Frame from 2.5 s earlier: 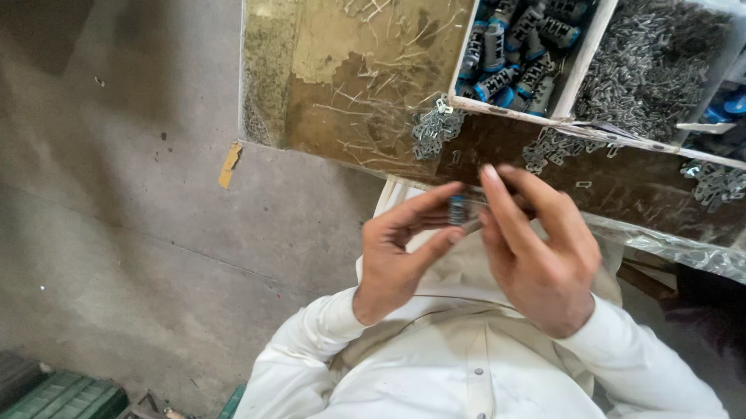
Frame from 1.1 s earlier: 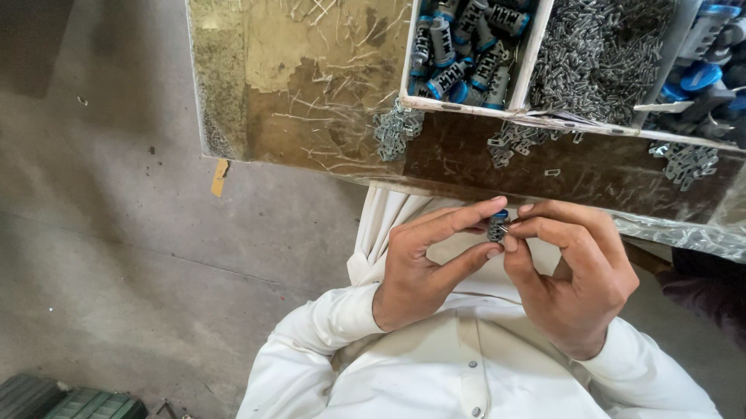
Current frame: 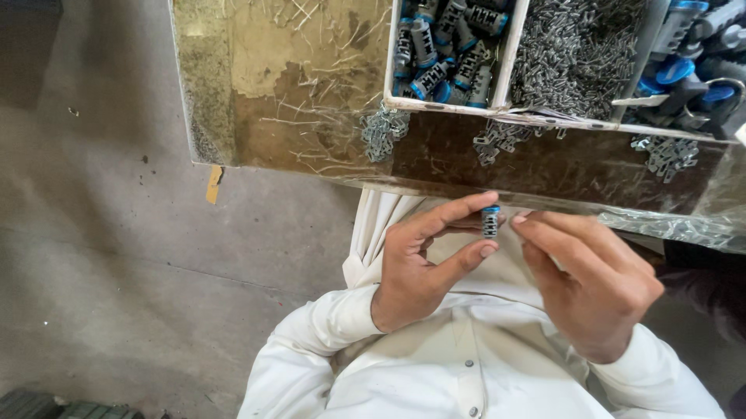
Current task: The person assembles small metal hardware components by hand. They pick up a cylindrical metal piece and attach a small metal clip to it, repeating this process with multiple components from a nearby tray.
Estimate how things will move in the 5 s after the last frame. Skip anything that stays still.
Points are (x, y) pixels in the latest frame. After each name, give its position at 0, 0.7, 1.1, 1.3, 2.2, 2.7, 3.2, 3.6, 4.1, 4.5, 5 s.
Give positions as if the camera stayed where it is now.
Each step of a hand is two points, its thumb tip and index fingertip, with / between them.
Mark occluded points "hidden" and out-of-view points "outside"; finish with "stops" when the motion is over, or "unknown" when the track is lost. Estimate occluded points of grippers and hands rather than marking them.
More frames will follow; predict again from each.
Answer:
grey lock cylinder with blue cap: (491, 222) (496, 229) (495, 223) (493, 221) (497, 230) (410, 202) (398, 199) (425, 210) (479, 226) (492, 226) (509, 232)
small flat metal clip: (512, 220) (500, 232) hidden hidden hidden hidden hidden hidden hidden hidden hidden
left hand: (491, 250)/(488, 196) (493, 255)/(499, 202) (493, 252)/(496, 200) (492, 250)/(493, 200) (497, 256)/(500, 203) (418, 228)/(405, 179) (407, 224)/(392, 176) (433, 237)/(419, 185) (477, 255)/(477, 202) (490, 257)/(492, 203) (509, 261)/(510, 209)
right hand: (525, 233)/(527, 215) (508, 238)/(518, 224) (561, 184)/(566, 157) (545, 204)/(545, 186) (513, 239)/(512, 223) (448, 196)/(419, 158) (439, 190)/(415, 160) (443, 219)/(447, 202) (497, 240)/(506, 230) (536, 237)/(536, 223) (616, 201)/(627, 182)

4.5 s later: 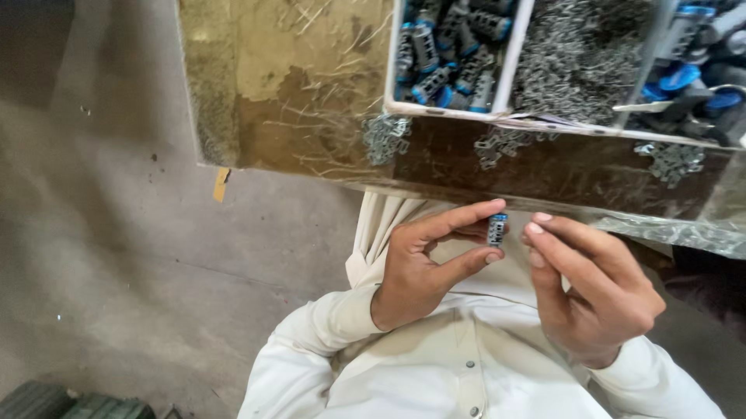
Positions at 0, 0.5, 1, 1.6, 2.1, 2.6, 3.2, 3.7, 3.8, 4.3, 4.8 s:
grey lock cylinder with blue cap: (497, 229) (514, 234) (528, 237) (516, 236) (517, 237) (503, 234) (479, 228) (482, 231) (487, 233) (499, 242) (484, 240)
black-headed keys on a ring: (699, 109) (699, 109) (699, 109) (699, 109) (699, 109) (699, 109) (699, 109) (616, 265) (589, 238) (605, 229) (526, 244)
left hand: (494, 260)/(496, 205) (514, 264)/(515, 211) (524, 265)/(529, 212) (511, 264)/(517, 212) (508, 270)/(515, 212) (484, 255)/(492, 223) (466, 246)/(471, 212) (469, 246)/(477, 217) (469, 250)/(481, 219) (480, 258)/(492, 229) (468, 254)/(477, 224)
right hand: (541, 241)/(541, 226) (624, 204)/(635, 185) (535, 248)/(554, 232) (531, 244)/(537, 233) (550, 244)/(551, 228) (517, 236)/(531, 216) (533, 187)/(543, 177) (633, 236)/(631, 211) (587, 230)/(580, 211) (587, 218)/(592, 193) (498, 257)/(496, 228)

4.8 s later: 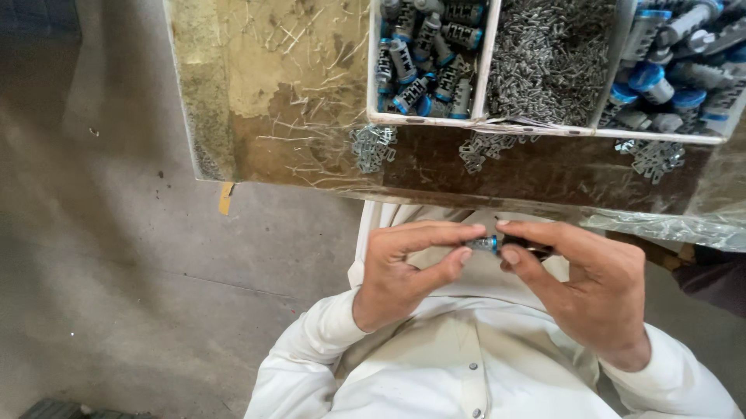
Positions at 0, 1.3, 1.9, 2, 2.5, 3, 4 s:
grey lock cylinder with blue cap: hidden (479, 216) (572, 1) (571, 0) (568, 28) (568, 29) (572, 35)
left hand: (467, 257)/(476, 228) (463, 242)/(464, 198) (553, 33)/outside (558, 23)/outside (549, 61)/outside (552, 65)/outside (552, 67)/outside
right hand: (497, 260)/(495, 232) (486, 238)/(497, 213) (577, 85)/(586, 43) (572, 77)/(586, 49) (582, 78)/(608, 58) (592, 96)/(611, 88) (605, 112)/(622, 101)

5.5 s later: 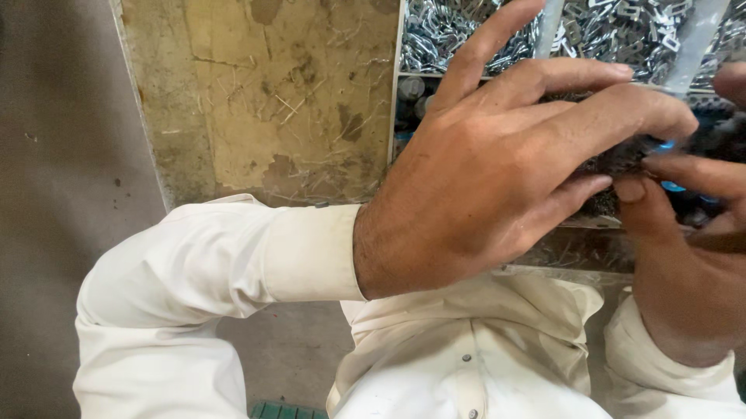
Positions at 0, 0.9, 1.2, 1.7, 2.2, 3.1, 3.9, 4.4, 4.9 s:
grey lock cylinder with blue cap: (632, 155) (630, 167) (633, 174) (629, 177) (638, 169) (641, 174) (644, 160) (518, 394) (537, 367)
left hand: (611, 183)/(682, 125) (608, 194)/(676, 128) (603, 208)/(668, 138) (603, 205)/(668, 143) (617, 198)/(680, 131) (619, 204)/(685, 134) (618, 182)/(699, 126) (521, 411)/(523, 373) (531, 394)/(543, 348)
right hand: (616, 175)/(645, 162) (657, 204)/(659, 193) (648, 187)/(664, 188) (658, 186)/(667, 181) (639, 201)/(654, 189) (670, 189)/(663, 186) (724, 178)/(685, 159) outside unknown

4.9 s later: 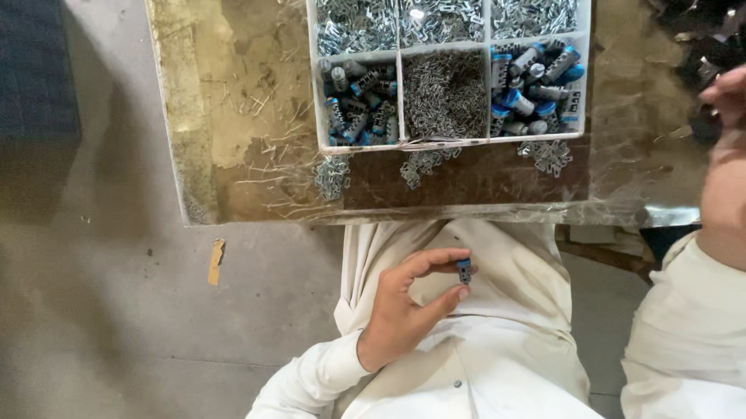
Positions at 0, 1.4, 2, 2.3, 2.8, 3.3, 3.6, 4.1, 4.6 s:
grey lock cylinder with blue cap: (464, 271) (428, 234) (430, 228) (437, 233) (441, 237) (429, 228) (439, 234) (441, 235) (362, 228)
left hand: (464, 295)/(465, 255) (432, 256)/(426, 217) (433, 251)/(427, 212) (438, 253)/(434, 212) (441, 258)/(440, 215) (434, 251)/(427, 211) (439, 256)/(434, 217) (442, 257)/(438, 214) (372, 245)/(358, 210)

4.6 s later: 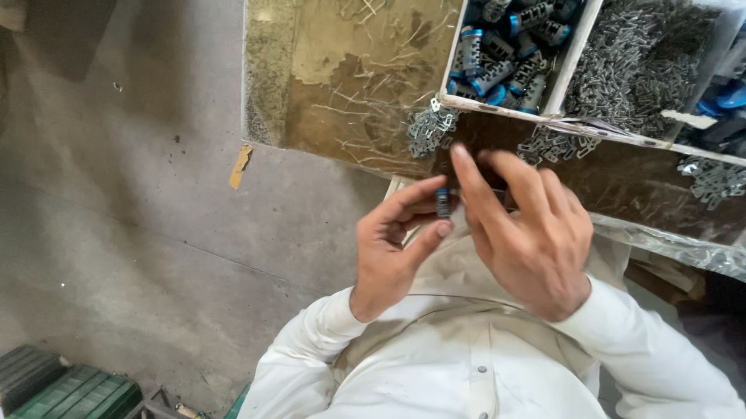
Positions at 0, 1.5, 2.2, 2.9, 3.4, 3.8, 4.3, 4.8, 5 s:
grey lock cylinder with blue cap: (443, 204) (530, 234) (563, 245) (566, 245) (573, 246) (571, 248) stops
small flat metal clip: hidden hidden hidden (653, 208) (653, 208) (653, 208) (653, 208) (602, 237) (583, 249)
left hand: (450, 228)/(443, 180) (526, 264)/(534, 209) (558, 274)/(565, 222) (559, 272)/(570, 222) (564, 275)/(575, 224) (560, 276)/(574, 225) stops
right hand: (477, 201)/(460, 160) (585, 246)/(592, 227) (672, 233)/(695, 208) (658, 240)/(681, 228) (584, 256)/(601, 242) (583, 253)/(602, 243) (578, 262)/(588, 248) (595, 251)/(611, 243) (585, 252)/(606, 243)

